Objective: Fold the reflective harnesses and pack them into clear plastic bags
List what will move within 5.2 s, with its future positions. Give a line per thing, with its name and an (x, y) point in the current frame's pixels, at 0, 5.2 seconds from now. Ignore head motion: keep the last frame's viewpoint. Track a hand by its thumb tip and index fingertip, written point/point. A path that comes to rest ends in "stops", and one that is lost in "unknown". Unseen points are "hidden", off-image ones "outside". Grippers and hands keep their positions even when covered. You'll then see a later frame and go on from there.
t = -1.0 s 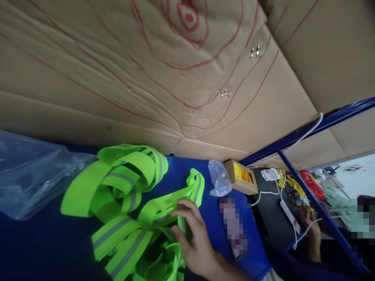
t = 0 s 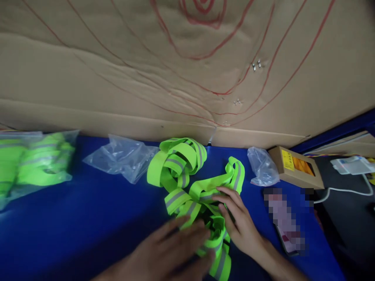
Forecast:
left hand: (195, 263)/(211, 243) (189, 262)/(198, 237)
right hand: (222, 207)/(211, 200) (213, 249)/(205, 230)

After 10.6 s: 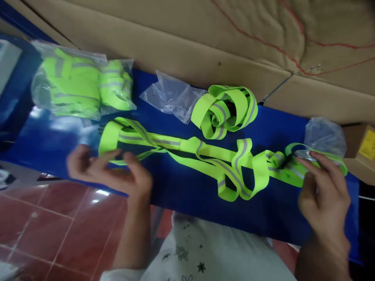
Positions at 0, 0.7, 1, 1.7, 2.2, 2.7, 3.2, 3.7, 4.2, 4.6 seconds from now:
neon green reflective harness with black buckle: (217, 158) (219, 166) (220, 169) (221, 177) (221, 184) (208, 185) (207, 172) (216, 170) (219, 167) (217, 177)
left hand: (135, 156)/(124, 153) (204, 176)/(206, 171) (209, 174)/(211, 162) (211, 178)/(214, 160) (225, 184)/(224, 168) (264, 179)/(290, 161) (258, 174)/(271, 145) (238, 177)/(240, 158) (230, 165)/(224, 159) (184, 190)/(204, 116)
right hand: (310, 177)/(305, 162) (255, 182)/(248, 179) (244, 184)/(238, 179) (240, 197)/(244, 178) (228, 192)/(237, 174) (237, 192)/(257, 155) (243, 179)/(232, 162) (296, 172)/(255, 165) (242, 164)/(243, 157) (239, 173)/(242, 167)

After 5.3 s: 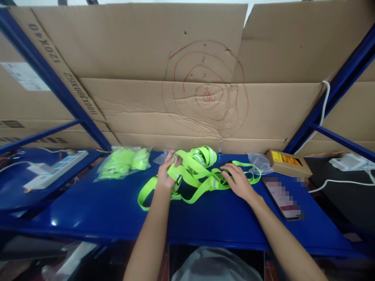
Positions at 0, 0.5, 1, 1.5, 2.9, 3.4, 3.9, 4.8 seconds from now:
neon green reflective harness with black buckle: (198, 176) (199, 176) (198, 176) (195, 181) (199, 180) (195, 173) (197, 171) (215, 187)
left hand: (177, 157)/(178, 153) (197, 163)/(198, 157) (188, 162)/(186, 158) (158, 192)/(165, 180) (157, 193)/(155, 182) unknown
right hand: (223, 173)/(220, 169) (224, 175)/(223, 171) (235, 168)/(245, 157) (236, 166)/(240, 155) (241, 166)/(237, 162) (248, 161)/(245, 158) (257, 156)/(251, 154) (229, 172)/(225, 177)

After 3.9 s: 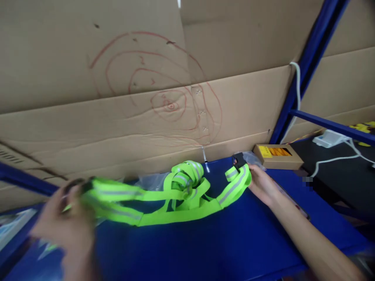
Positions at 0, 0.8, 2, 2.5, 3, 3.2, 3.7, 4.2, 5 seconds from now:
neon green reflective harness with black buckle: (176, 209) (204, 219) (208, 236) (210, 238) (210, 239) (210, 238) (213, 240) (207, 231) (207, 231)
right hand: (245, 163)/(237, 162) (217, 195)/(215, 199) (220, 197)/(214, 199) (220, 199)/(214, 201) (221, 197)/(215, 199) (221, 196)/(215, 198) (214, 205)/(207, 203) (220, 217)/(214, 201) (225, 212)/(213, 198)

